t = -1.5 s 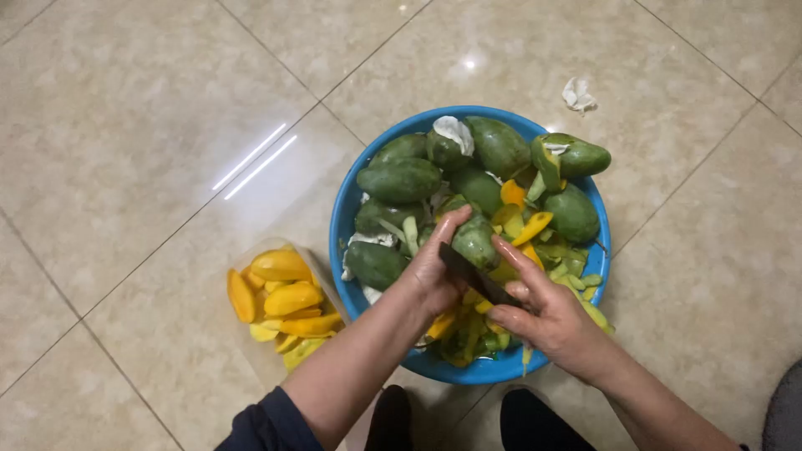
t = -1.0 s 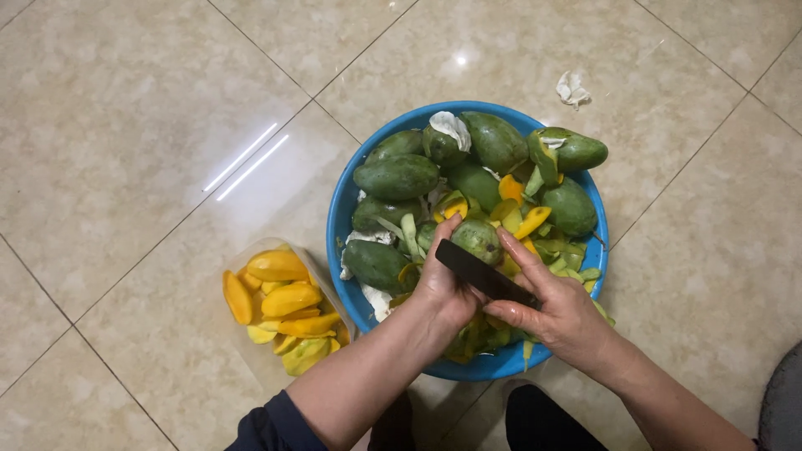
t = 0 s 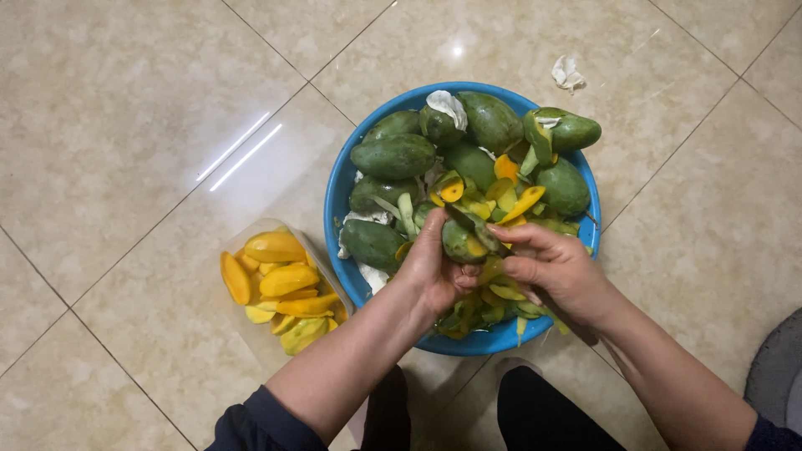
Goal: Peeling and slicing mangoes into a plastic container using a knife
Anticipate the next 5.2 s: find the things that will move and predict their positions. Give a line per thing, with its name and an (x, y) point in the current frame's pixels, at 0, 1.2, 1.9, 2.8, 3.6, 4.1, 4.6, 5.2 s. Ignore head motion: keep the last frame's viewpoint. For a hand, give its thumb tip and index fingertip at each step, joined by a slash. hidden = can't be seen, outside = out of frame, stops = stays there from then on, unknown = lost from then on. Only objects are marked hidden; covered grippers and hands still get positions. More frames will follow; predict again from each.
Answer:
partly peeled green mango: (465, 239) (457, 235) (459, 240) (465, 256) (436, 241) (439, 245) (460, 272) (454, 265)
dark-bladed knife: (508, 254) (492, 258) (498, 250) (536, 270) (497, 291) (502, 287) (505, 257) (500, 267)
left hand: (454, 204)/(475, 231) (436, 202)/(438, 214) (445, 201)/(446, 211) (456, 223)/(469, 222) (417, 215)/(431, 218) (419, 217)/(428, 215) (450, 233)/(454, 228) (443, 229)/(447, 222)
right hand: (507, 266)/(497, 233) (474, 277)/(473, 230) (485, 268)/(482, 213) (526, 234)/(502, 224) (484, 313)/(484, 249) (487, 304)/(484, 247) (498, 269)/(489, 225) (486, 287)/(481, 232)

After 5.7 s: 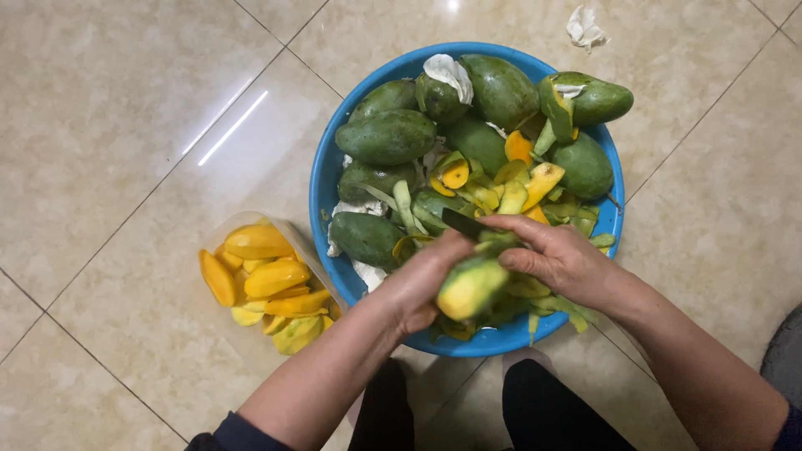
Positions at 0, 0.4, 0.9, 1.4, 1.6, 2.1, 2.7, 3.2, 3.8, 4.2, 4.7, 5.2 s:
partly peeled green mango: (472, 284) (469, 255) (457, 229) (478, 250) (467, 246) (515, 320) (455, 231) (456, 233) (465, 244) (480, 266) (473, 272) (492, 322)
dark-bladed knife: (514, 246) (548, 268) (510, 280) (510, 247) (521, 259) (550, 268) (511, 298) (505, 285) (511, 262) (507, 244) (520, 252) (539, 278)
left hand: (479, 240)/(487, 238) (457, 214)/(473, 219) (434, 205)/(445, 202) (460, 210)/(463, 203) (452, 212)/(456, 203) (523, 289)/(542, 275) (428, 206)/(454, 214) (428, 212)/(440, 209) (447, 216)/(453, 210) (466, 218)/(465, 222) (465, 229)/(469, 234) (492, 282)/(528, 294)
right hand: (498, 258)/(481, 218) (544, 235)/(519, 209) (491, 306)/(489, 234) (484, 264)/(483, 195) (506, 277)/(504, 211) (519, 226)/(486, 222) (495, 327)/(488, 251) (489, 308)/(485, 235) (495, 287)/(494, 217) (488, 263)/(485, 205) (526, 262)/(499, 214) (540, 237)/(523, 282)

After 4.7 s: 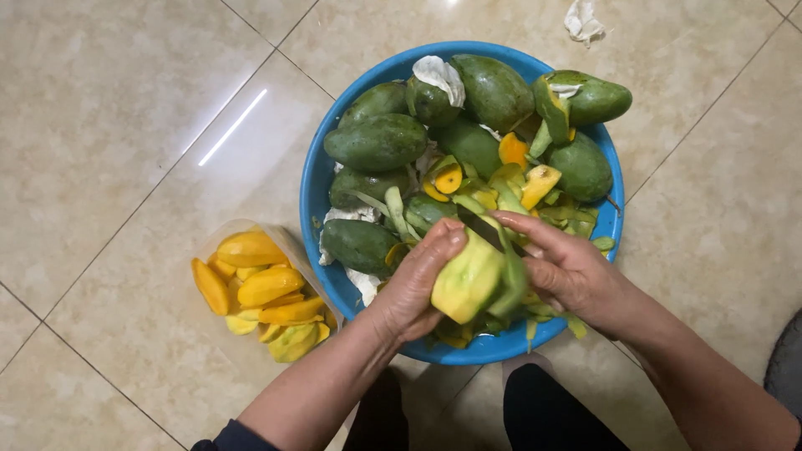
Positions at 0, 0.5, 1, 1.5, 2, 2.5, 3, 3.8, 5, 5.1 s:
partly peeled green mango: (470, 274) (488, 326) (459, 240) (464, 240) (462, 238) (458, 243) (467, 250) (473, 259) (453, 241) (452, 240)
dark-bladed knife: (518, 253) (538, 279) (505, 303) (501, 287) (531, 298) (514, 279) (519, 267) (555, 269) (504, 273) (507, 275)
left hand: (461, 230)/(466, 235) (488, 286)/(526, 297) (439, 206)/(467, 215) (439, 214)/(465, 221) (433, 208)/(461, 215) (432, 214)/(449, 209) (448, 219)/(453, 205) (458, 222)/(484, 222) (431, 212)/(450, 214) (429, 213)/(446, 210)
right hand: (523, 264)/(496, 213) (540, 237)/(523, 283) (492, 334)/(482, 250) (486, 311)/(483, 238) (515, 327)/(507, 239) (496, 308)/(491, 228) (503, 291)/(503, 220) (562, 227)/(506, 236) (486, 303)/(481, 222) (490, 307)/(485, 226)

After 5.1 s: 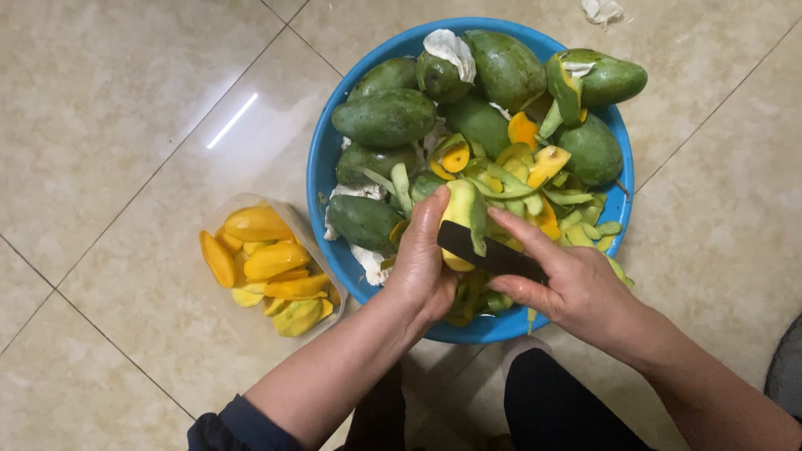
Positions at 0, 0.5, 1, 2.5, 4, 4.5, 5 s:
partly peeled green mango: (462, 225) (473, 231) (485, 261) (458, 235) (473, 237) (467, 241) (486, 256)
dark-bladed knife: (518, 263) (518, 243) (536, 262) (509, 287) (543, 267) (524, 268) (531, 255)
left hand: (439, 196)/(457, 194) (464, 204)/(465, 202) (478, 228)/(478, 230) (429, 206)/(455, 216) (451, 199)/(461, 200) (443, 207)/(446, 216) (461, 225)/(474, 223)
right hand: (499, 294)/(497, 212) (507, 260)/(500, 197) (513, 219)/(492, 202) (490, 315)/(480, 236) (529, 266)/(507, 212) (497, 279)/(489, 214) (516, 264)/(495, 211)

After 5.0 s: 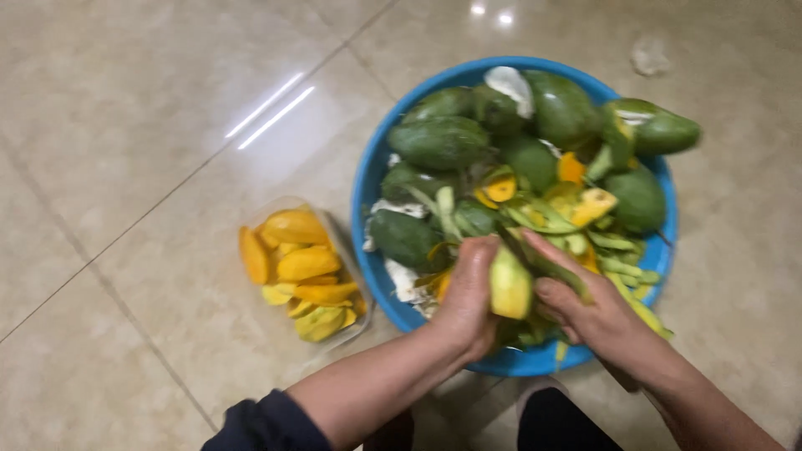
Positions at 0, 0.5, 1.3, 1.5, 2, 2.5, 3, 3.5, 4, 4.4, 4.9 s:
partly peeled green mango: (510, 279) (563, 322) (521, 297) (499, 273) (476, 269) (619, 279) (465, 192) (455, 210) (489, 214) (493, 230) (493, 234)
dark-bladed knife: (555, 283) (580, 271) (598, 278) (597, 271) (523, 220) (523, 222) (569, 287) (577, 305) (558, 308) (538, 298) (537, 289)
left hand: (489, 246)/(501, 246) (550, 286)/(561, 285) (514, 258)/(549, 258) (482, 232)/(523, 235) (456, 222)/(501, 222) (597, 244)/(499, 193) (418, 156)/(459, 153) (417, 172)/(451, 175) (465, 178)/(494, 191) (469, 196)/(496, 204) (466, 203)/(499, 205)
right hand: (540, 290)/(522, 237) (572, 243)/(548, 234) (594, 239)/(557, 223) (602, 227)/(552, 238) (508, 196)/(501, 221) (512, 233)/(533, 160) (535, 306)/(572, 220) (558, 259)/(612, 166) (536, 337)/(577, 224) (508, 323)/(523, 239) (514, 316)/(522, 240)

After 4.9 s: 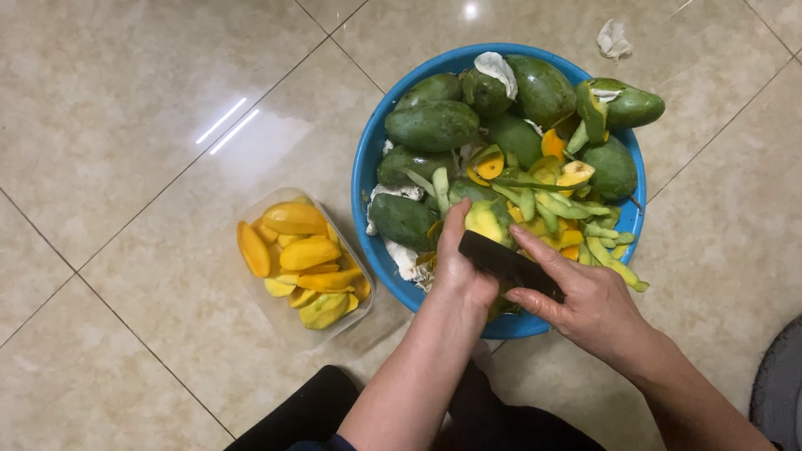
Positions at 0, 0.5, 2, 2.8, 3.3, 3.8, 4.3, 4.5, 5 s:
partly peeled green mango: (489, 229) (487, 232) (490, 237) (496, 268) (461, 227) (465, 234) (474, 233) (478, 235) (466, 226)
dark-bladed knife: (535, 276) (531, 273) (516, 241) (545, 262) (512, 294) (509, 283) (511, 265) (512, 264) (522, 272)
left hand: (462, 203)/(492, 202) (459, 209)/(482, 208) (472, 199)/(467, 202) (487, 227)/(499, 225) (430, 201)/(459, 203) (441, 207)/(465, 208) (449, 213)/(471, 213) (452, 214)/(478, 216) (442, 203)/(464, 188)
right hand: (516, 302)/(518, 233) (515, 299)/(517, 241) (503, 248)/(506, 193) (517, 182)/(494, 217) (497, 319)/(487, 242) (490, 307)/(490, 239) (500, 296)/(502, 231) (503, 294)/(498, 240) (507, 301)/(510, 223)

